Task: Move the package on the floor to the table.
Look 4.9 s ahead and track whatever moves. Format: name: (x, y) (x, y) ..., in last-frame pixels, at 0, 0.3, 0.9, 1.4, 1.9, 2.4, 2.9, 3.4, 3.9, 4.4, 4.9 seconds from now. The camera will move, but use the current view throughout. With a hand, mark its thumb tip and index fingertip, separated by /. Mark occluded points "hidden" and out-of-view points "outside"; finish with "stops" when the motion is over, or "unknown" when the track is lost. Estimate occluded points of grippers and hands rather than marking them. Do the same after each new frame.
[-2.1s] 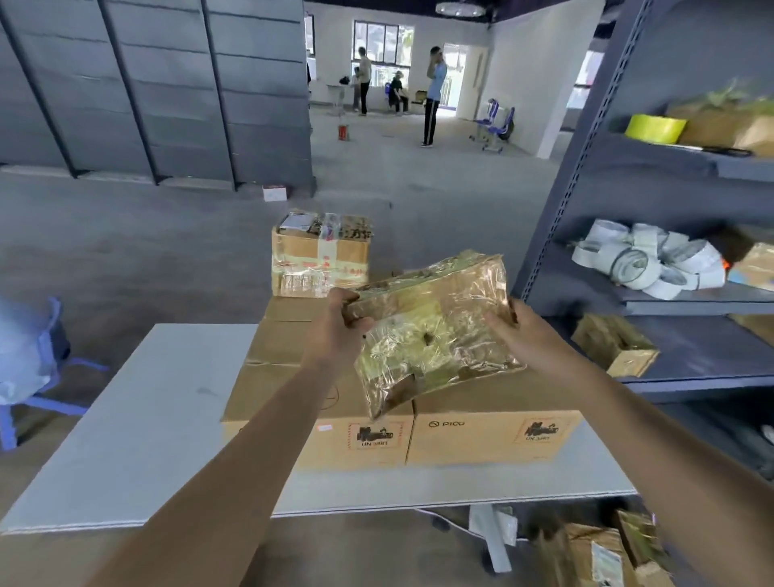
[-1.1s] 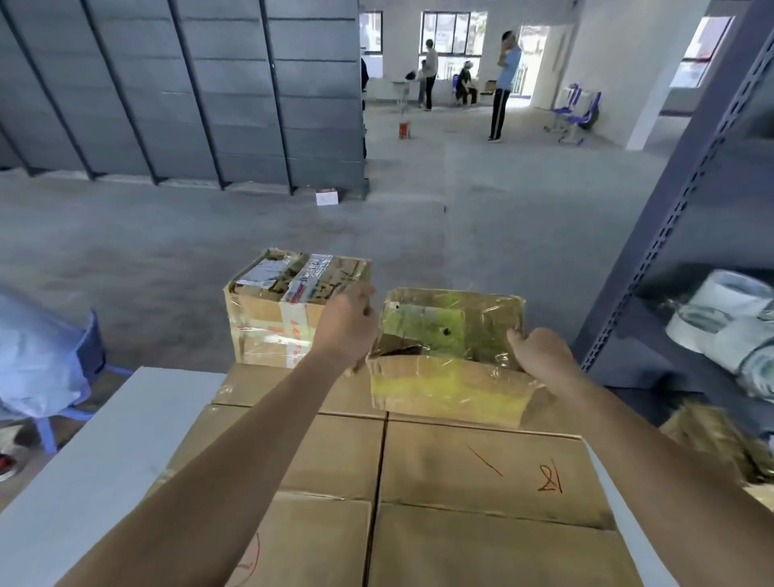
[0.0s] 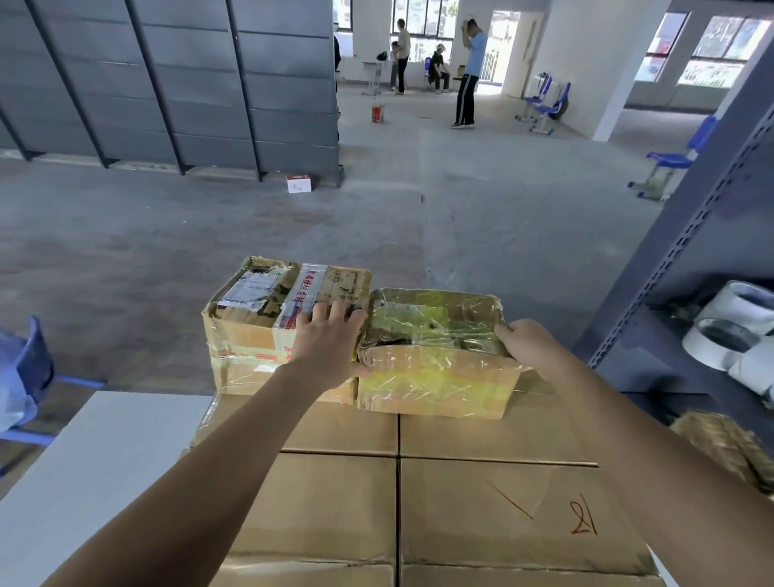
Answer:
left hand: (373, 369)/(360, 309) (374, 365)/(360, 309) (372, 365)/(361, 308) (373, 359)/(362, 305) (335, 441)/(320, 376) outside unknown
right hand: (499, 325)/(512, 347) (494, 332)/(493, 337) (500, 326)/(500, 330) (466, 341)/(477, 331) (398, 418)/(400, 376) outside unknown

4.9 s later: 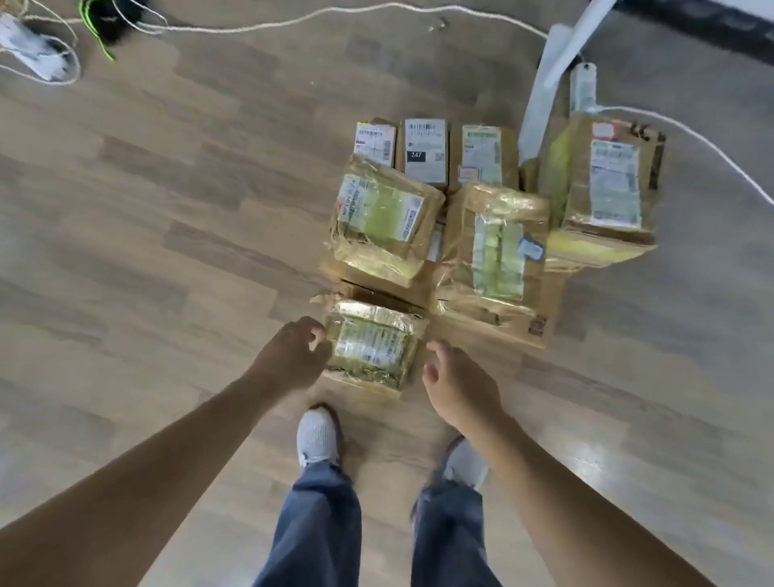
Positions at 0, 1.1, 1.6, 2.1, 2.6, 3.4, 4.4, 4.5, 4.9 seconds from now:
small crumpled taped parcel with label: (371, 344) (499, 401) hidden hidden hidden hidden hidden hidden hidden
left hand: (325, 340)/(321, 330) (445, 401)/(428, 385) unknown
right hand: (430, 356)/(428, 331) (558, 398)/(555, 399) outside unknown

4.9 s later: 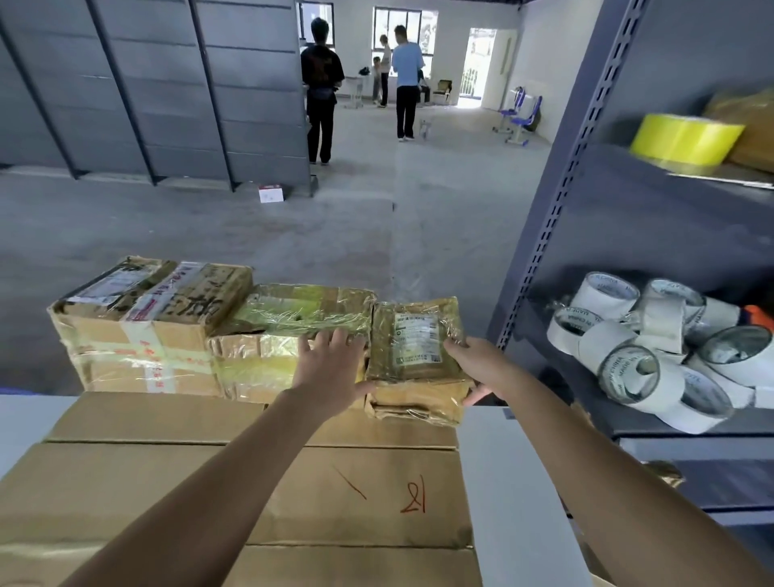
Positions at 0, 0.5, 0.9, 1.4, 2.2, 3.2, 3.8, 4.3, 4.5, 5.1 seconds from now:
left hand: (378, 380)/(362, 335) (378, 371)/(358, 337) (381, 371)/(359, 336) (372, 361)/(362, 330) outside/(167, 561) unknown
right hand: (446, 337)/(453, 342) (453, 335)/(456, 334) (450, 339)/(458, 338) (449, 353)/(461, 331) (261, 578)/(264, 506) unknown

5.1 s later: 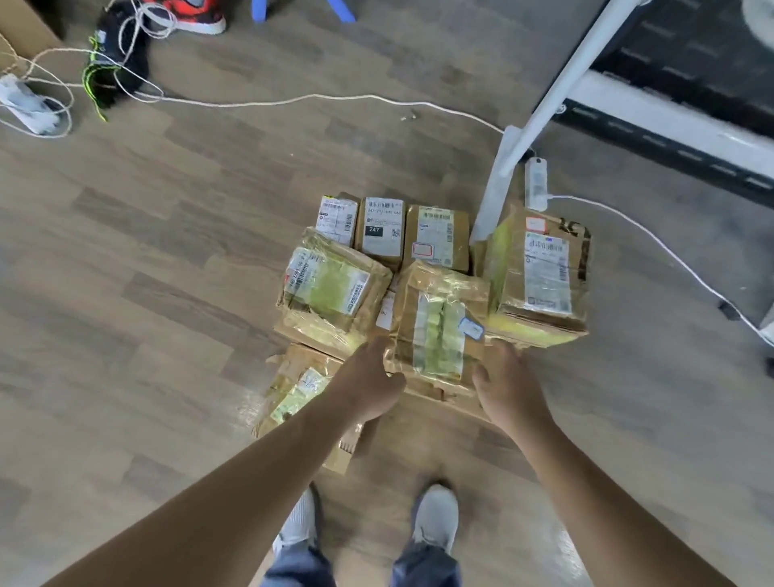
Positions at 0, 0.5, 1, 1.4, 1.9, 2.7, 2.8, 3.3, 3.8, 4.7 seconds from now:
taped box with small blue sticker: (439, 328) (450, 348) outside hidden hidden hidden hidden hidden hidden hidden
left hand: (397, 372)/(395, 338) (435, 402)/(419, 409) outside unknown
right hand: (479, 364)/(490, 342) (508, 382)/(505, 373) unknown

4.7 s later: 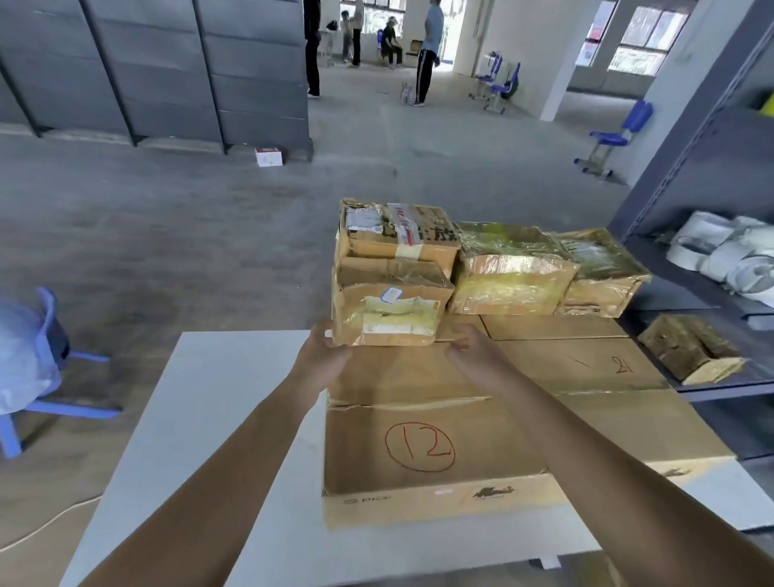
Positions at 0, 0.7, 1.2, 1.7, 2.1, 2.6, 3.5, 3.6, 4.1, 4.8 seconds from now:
taped box with split label: outside outside outside outside outside outside outside outside outside (562, 450)
left hand: (357, 338)/(340, 322) outside/(286, 535) outside outside outside outside outside outside outside (515, 456)/(492, 439)
right hand: (446, 344)/(447, 323) (415, 543)/(414, 488) outside outside outside outside outside outside outside (618, 491)/(632, 374)

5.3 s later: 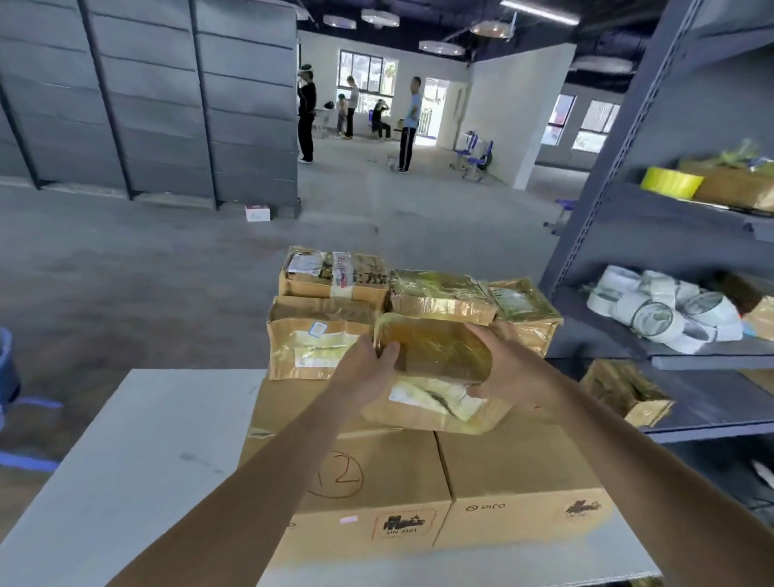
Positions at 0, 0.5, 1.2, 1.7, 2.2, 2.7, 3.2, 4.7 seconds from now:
taped box with split label: (435, 373) (428, 342) (420, 343) (418, 343) (422, 344) (422, 344) (422, 344) hidden
left hand: (393, 340)/(379, 344) (370, 338)/(370, 311) (376, 331)/(368, 320) (378, 330)/(370, 318) (370, 355)/(365, 333) (319, 522)/(307, 490) outside outside
right hand: (466, 396)/(463, 320) (456, 356)/(448, 299) (442, 348)/(447, 305) (441, 352)/(444, 307) (433, 378)/(439, 334) (363, 515)/(362, 445) outside outside

